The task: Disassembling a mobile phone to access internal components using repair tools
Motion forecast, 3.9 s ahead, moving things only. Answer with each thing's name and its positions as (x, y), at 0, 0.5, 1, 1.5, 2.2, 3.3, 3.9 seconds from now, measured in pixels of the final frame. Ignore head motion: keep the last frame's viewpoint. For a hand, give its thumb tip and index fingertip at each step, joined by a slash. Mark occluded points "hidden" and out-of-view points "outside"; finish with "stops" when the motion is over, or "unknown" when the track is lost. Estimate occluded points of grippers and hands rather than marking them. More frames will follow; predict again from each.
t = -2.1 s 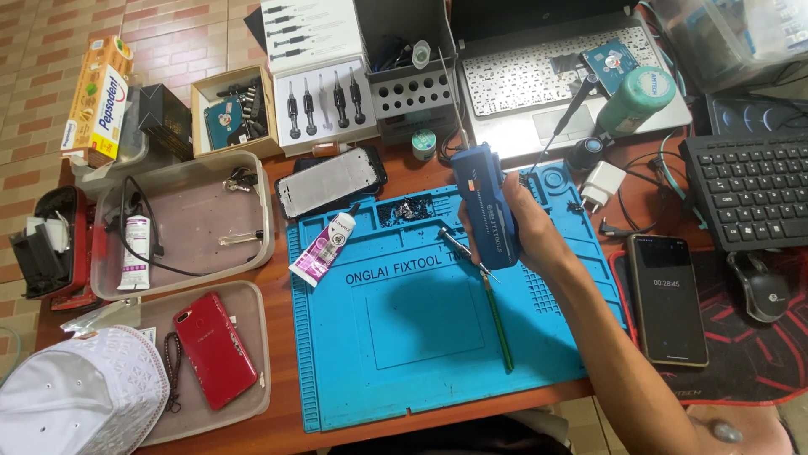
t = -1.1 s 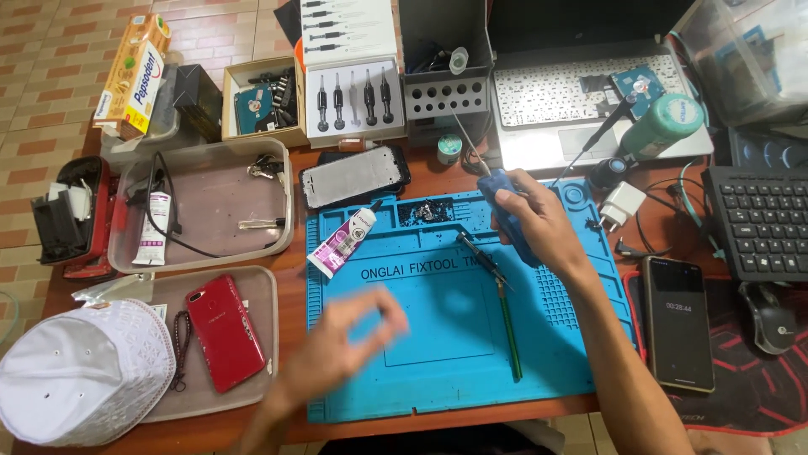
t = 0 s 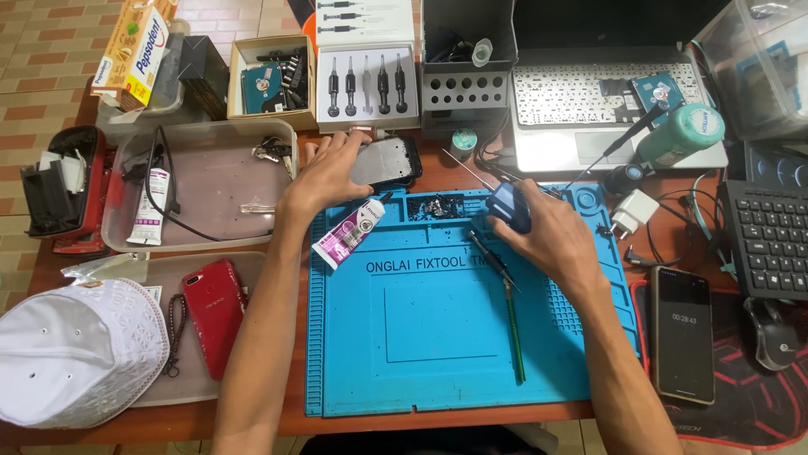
blue electric glue remover tool: (509, 206) (504, 210) (504, 209) (504, 207) (538, 226) stops
silver phone frame with black rim: (367, 164) (365, 165) (361, 161) (399, 144) (424, 208) (420, 226) (422, 228)
left hand: (369, 193)/(367, 142) (366, 196)/(366, 142) (366, 193)/(362, 139) (419, 191)/(389, 124) (403, 240)/(355, 177) (378, 283)/(357, 164) (374, 289)/(361, 163)
right hand: (497, 225)/(515, 196) (499, 234)/(510, 196) (499, 235)/(512, 194) (495, 231)/(509, 194) (475, 218)/(465, 200) stops

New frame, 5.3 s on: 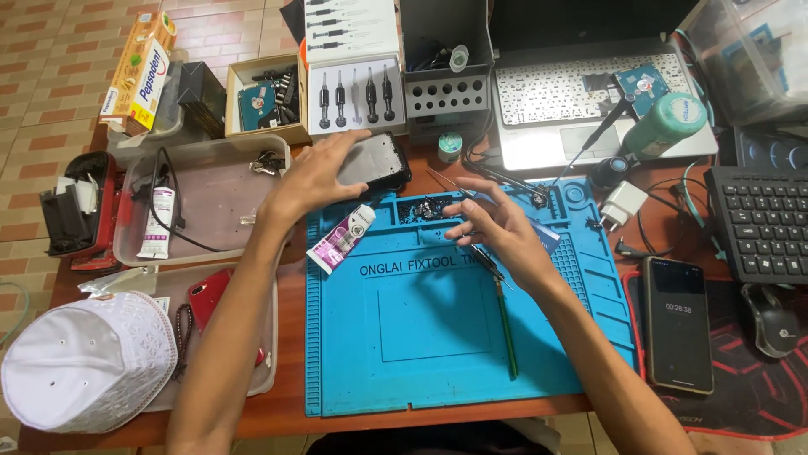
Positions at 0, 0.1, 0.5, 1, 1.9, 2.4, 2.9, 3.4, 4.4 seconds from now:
silver phone frame with black rim: (361, 163) (362, 166) (370, 168) (358, 161) (214, 312) (214, 311) (210, 321) stops
black smartphone: (357, 167) (357, 167) (357, 167) (357, 167) (357, 167) (357, 167) (357, 168) (366, 171) (387, 213)
purple and white glue tube: (341, 239) (341, 239) (341, 239) (341, 239) (341, 239) (341, 239) (352, 223) (330, 215) (318, 214)
left hand: (365, 189)/(370, 133) (370, 190)/(374, 137) (373, 194)/(382, 136) (365, 191)/(371, 120) (230, 320)/(171, 275) (240, 306)/(175, 266) (363, 236)/(346, 211) (342, 220)/(326, 207) (401, 230)/(388, 210)
right hand: (464, 204)/(455, 178) (464, 205)/(456, 179) (451, 212)/(441, 193) (447, 213)/(436, 194) (228, 297)/(231, 264) (301, 209)/(295, 194) (368, 191)/(374, 149) (361, 201)/(374, 151) (406, 265)/(393, 211)

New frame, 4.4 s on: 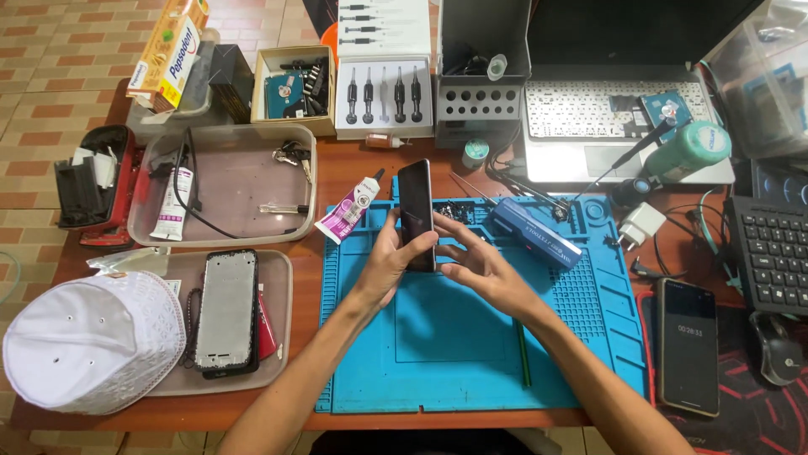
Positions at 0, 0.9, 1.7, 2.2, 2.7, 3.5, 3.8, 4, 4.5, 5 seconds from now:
black smartphone: (417, 215) (420, 221) (424, 221) (433, 228) (434, 237) (436, 240) stops
left hand: (433, 233)/(418, 211) (442, 244)/(418, 210) (408, 226)/(408, 202) (423, 232)/(407, 208) (436, 236)/(422, 201) (460, 260)/(421, 202) stops
right hand: (439, 268)/(428, 214) (442, 265)/(433, 221) (445, 260)/(434, 218) (457, 241)/(446, 233) (458, 250)/(467, 172) (467, 231)/(460, 200) (463, 239)/(461, 199) (468, 235)/(462, 204) (463, 239)/(463, 198) (475, 230)/(467, 207)

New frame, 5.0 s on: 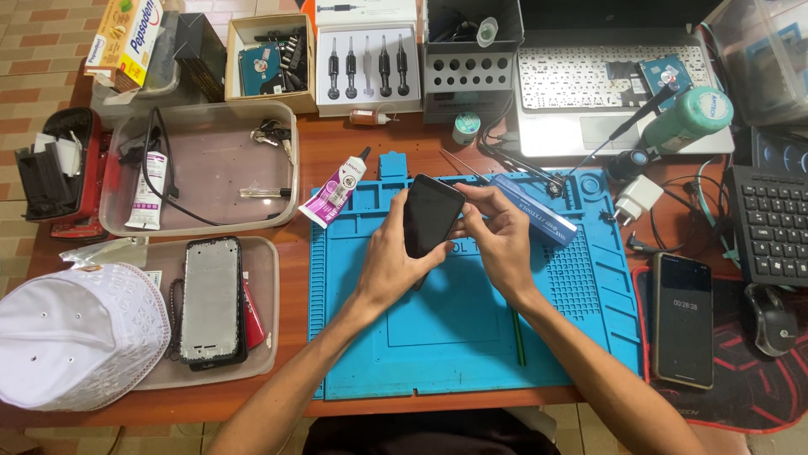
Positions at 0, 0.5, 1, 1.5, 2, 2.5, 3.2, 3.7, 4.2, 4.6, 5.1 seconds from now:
black smartphone: (429, 224) (418, 223) (413, 226) (408, 229) (405, 227) (430, 198) (392, 210) (387, 211) (382, 208) (379, 208) (396, 213)
left hand: (456, 244)/(413, 185) (443, 235)/(405, 180) (436, 242)/(406, 183) (434, 245)/(411, 187) (433, 253)/(432, 184) (418, 206)/(371, 153) (395, 193)/(365, 172) (395, 192)/(355, 170) (402, 196)/(354, 162) (403, 203)/(353, 155) (420, 211)/(376, 148)
right hand: (465, 209)/(457, 186) (450, 223)/(442, 202) (448, 232)/(438, 213) (443, 235)/(423, 212) (430, 237)/(417, 204) (458, 210)/(456, 182) (435, 248)/(422, 214) (441, 239)/(425, 213) (431, 246)/(416, 213) (421, 258)/(402, 219) (427, 260)/(412, 220)

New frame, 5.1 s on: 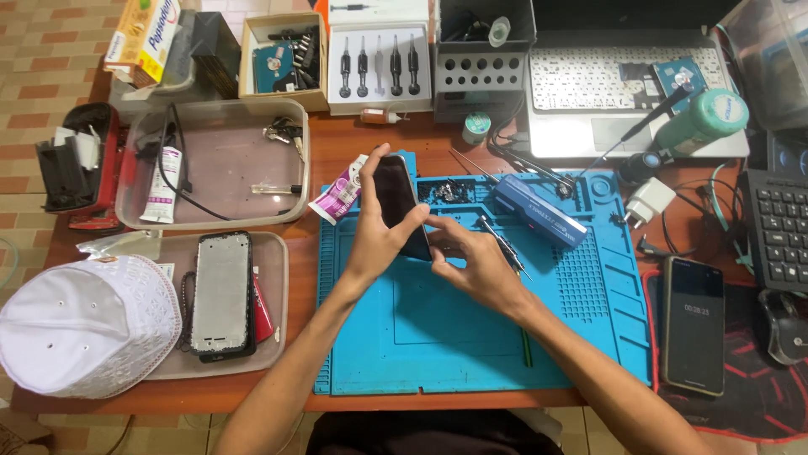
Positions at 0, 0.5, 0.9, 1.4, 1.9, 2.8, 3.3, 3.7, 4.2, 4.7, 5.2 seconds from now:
black smartphone: (401, 207) (410, 207) (434, 221) (408, 206) (390, 194) (394, 198) (387, 196) (387, 197) (390, 199) stops
left hand: (426, 205)/(382, 142) (405, 192)/(382, 148) (431, 213)/(416, 163) (432, 222)/(386, 151) (412, 197)/(351, 139) (421, 203)/(362, 148) (379, 184)/(367, 164) (390, 185)/(356, 160) (401, 193)/(356, 163) (406, 192)/(355, 161) (410, 196)/(355, 156)
right hand: (432, 255)/(417, 215) (436, 242)/(422, 205) (461, 217)/(458, 164) (451, 209)/(445, 173) (424, 247)/(409, 211) (426, 244)/(410, 214) (424, 245)/(412, 215) (428, 244)/(417, 208) (433, 242)/(422, 217) (434, 240)/(425, 221) (432, 242)/(418, 211)

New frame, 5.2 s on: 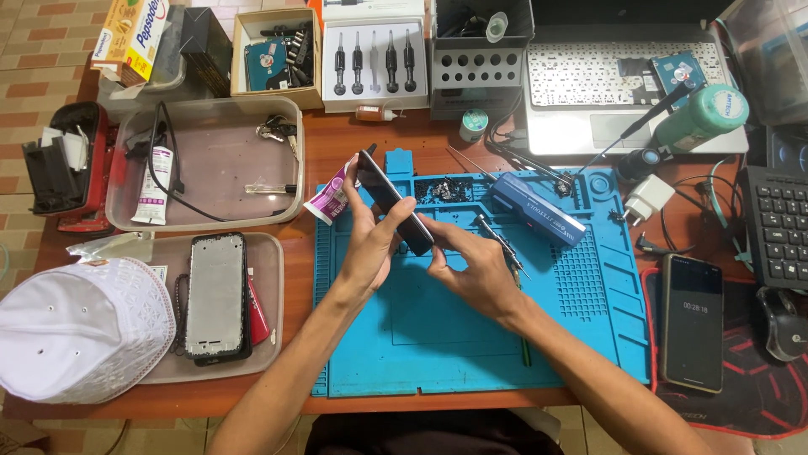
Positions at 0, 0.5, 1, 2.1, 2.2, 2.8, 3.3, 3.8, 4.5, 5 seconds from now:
black smartphone: (395, 203) (393, 203) (388, 198) (385, 199) (408, 201) (444, 219) stops
left hand: (411, 200)/(355, 159) (412, 203)/(348, 158) (414, 203)/(342, 146) (382, 193)/(354, 167) (389, 193)/(378, 174) (464, 251)/(458, 204) (461, 256)/(474, 228) (457, 262)/(477, 241) stops
right hand: (433, 247)/(418, 215) (438, 247)/(419, 219) (430, 252)/(414, 218) (424, 246)/(423, 213) (436, 238)/(435, 217) (466, 219)/(470, 204) (461, 240)/(450, 195) (469, 256)/(455, 186) stops

